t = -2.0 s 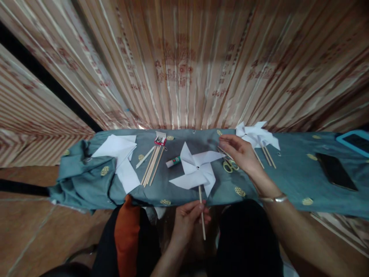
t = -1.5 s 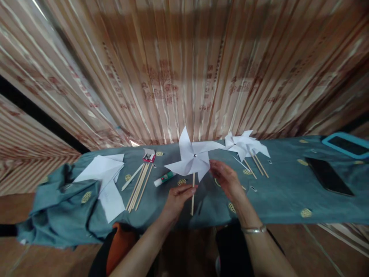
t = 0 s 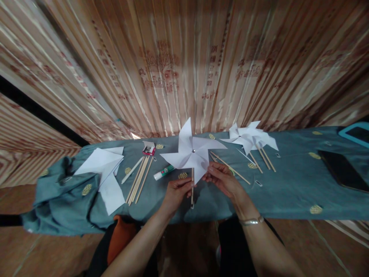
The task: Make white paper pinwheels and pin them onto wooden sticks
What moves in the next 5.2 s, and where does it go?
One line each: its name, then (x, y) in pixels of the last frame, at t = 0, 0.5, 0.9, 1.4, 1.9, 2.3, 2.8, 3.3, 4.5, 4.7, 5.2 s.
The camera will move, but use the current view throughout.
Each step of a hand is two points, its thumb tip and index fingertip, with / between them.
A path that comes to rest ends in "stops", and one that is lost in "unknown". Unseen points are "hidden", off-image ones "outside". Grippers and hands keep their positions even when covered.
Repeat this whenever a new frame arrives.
left hand: (197, 181)/(198, 182) (199, 186)/(199, 185) (199, 185)/(199, 185) (200, 185)/(198, 191) (198, 185)/(197, 181) (191, 181)/(190, 176) (192, 184)/(191, 180) (192, 184)/(190, 181) (192, 185)/(190, 185) stops
right hand: (207, 168)/(204, 171) (210, 162)/(209, 164) (212, 161)/(211, 163) (209, 164)/(208, 162) (202, 169)/(201, 167) (224, 154)/(213, 157) (212, 159)/(207, 161) (206, 164)/(200, 166) (200, 169)/(196, 171) (199, 171)/(195, 177) (214, 159)/(215, 154)

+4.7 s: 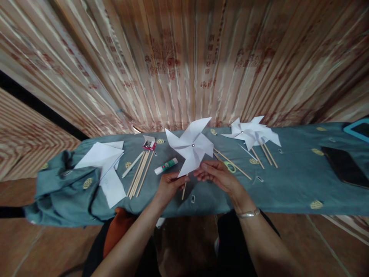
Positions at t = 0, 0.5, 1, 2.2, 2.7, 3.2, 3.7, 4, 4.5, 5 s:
white paper pinwheel on a wooden stick: (193, 145) (195, 148) (193, 146) (190, 146) (192, 147) (187, 146) (190, 151) (196, 162) stops
left hand: (191, 178)/(190, 179) (192, 180)/(191, 179) (191, 179)/(190, 174) (190, 178)/(189, 174) (192, 180)/(193, 180) (189, 179)/(188, 176) (195, 188)/(194, 184) (195, 206)/(194, 199) (197, 205)/(195, 195) (194, 203)/(194, 192)
right hand: (201, 166)/(196, 171) (216, 153)/(217, 149) (210, 158)/(212, 157) (202, 168)/(201, 168) (192, 173)/(192, 175) (220, 158)/(217, 164) (233, 150)/(227, 154) (232, 152)/(224, 150) (221, 160)/(214, 159) (219, 161)/(214, 160)

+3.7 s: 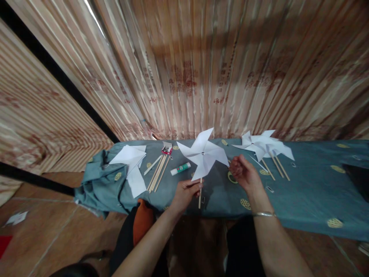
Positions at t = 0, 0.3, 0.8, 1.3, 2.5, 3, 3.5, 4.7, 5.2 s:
white paper pinwheel on a wooden stick: (203, 154) (208, 164) (209, 165) (208, 165) (200, 159) stops
left hand: (206, 184)/(205, 183) (205, 199)/(204, 195) (207, 199)/(205, 193) (204, 197)/(204, 190) (199, 192)/(197, 185) stops
right hand: (240, 155)/(235, 160) (239, 157)/(232, 156) (229, 163)/(224, 163) (227, 164)/(223, 164) (212, 173)/(210, 170) (204, 176)/(202, 179) (232, 159)/(228, 160) (216, 169)/(214, 169) (213, 170)/(211, 170)

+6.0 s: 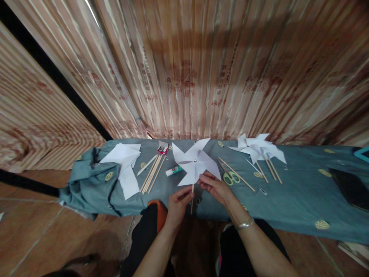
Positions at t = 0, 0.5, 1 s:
white paper pinwheel on a wooden stick: (195, 161) (193, 160) (205, 169)
left hand: (196, 193)/(195, 187) (194, 193)/(192, 187) (200, 202)/(198, 195)
right hand: (200, 177)/(198, 178) (215, 172)/(213, 173) (221, 170)/(219, 167)

